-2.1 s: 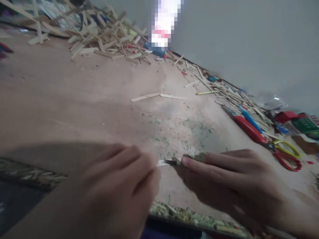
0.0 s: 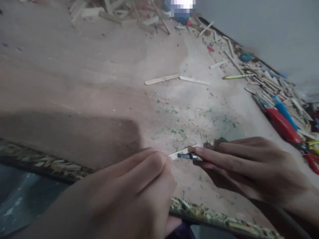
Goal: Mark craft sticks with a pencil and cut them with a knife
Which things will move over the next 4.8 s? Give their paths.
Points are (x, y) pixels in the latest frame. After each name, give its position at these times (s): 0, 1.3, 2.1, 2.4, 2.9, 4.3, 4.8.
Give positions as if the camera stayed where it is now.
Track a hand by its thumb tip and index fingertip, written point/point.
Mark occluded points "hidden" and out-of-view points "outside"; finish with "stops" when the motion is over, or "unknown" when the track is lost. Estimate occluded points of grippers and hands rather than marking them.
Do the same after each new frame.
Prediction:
wooden craft stick: (178, 154) (173, 152) (163, 188) (173, 178) (175, 152) (177, 155) (177, 159)
craft knife: (194, 157) (191, 158) (216, 190) (211, 169) (209, 159) hidden hidden
left hand: (169, 195)/(170, 190) (182, 174)/(171, 133) (149, 160)/(177, 164) (147, 154)/(175, 162) (161, 153)/(170, 138) (184, 175)/(178, 139) (189, 174)/(181, 136)
right hand: (204, 164)/(189, 154) (204, 168)/(187, 154) (223, 196)/(201, 189) (223, 175)/(200, 170) (223, 167)/(197, 160) unknown

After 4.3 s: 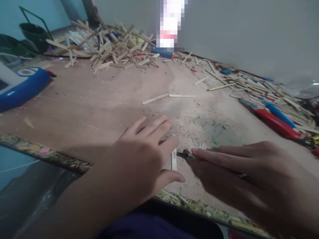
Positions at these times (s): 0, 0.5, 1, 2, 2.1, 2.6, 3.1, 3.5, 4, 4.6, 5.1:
left hand: (182, 175)/(174, 143) (185, 173)/(174, 141) (182, 170)/(174, 142) (185, 173)/(176, 135) (186, 173)/(176, 134) (186, 172)/(176, 136) (184, 172)/(177, 137) (184, 171)/(177, 136) (184, 173)/(176, 136) (185, 174)/(175, 135) (184, 172)/(175, 133)

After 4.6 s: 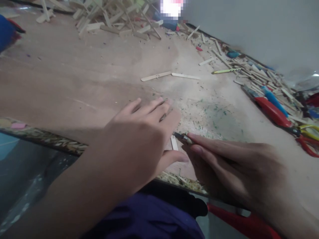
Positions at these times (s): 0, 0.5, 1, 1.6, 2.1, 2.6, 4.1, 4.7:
left hand: (183, 156)/(175, 117) (182, 154)/(176, 114) (180, 153)/(176, 114) (183, 155)/(176, 116) (183, 154)/(174, 115) (183, 153)/(175, 114) (180, 151)/(173, 116) (179, 164)/(172, 128)
right hand: (195, 152)/(185, 142) (195, 148)/(187, 138) (193, 150)/(185, 138) (194, 148)/(186, 140) (193, 150)/(185, 138) (191, 150)/(181, 137) (192, 145)/(181, 134) (195, 147)/(185, 140)

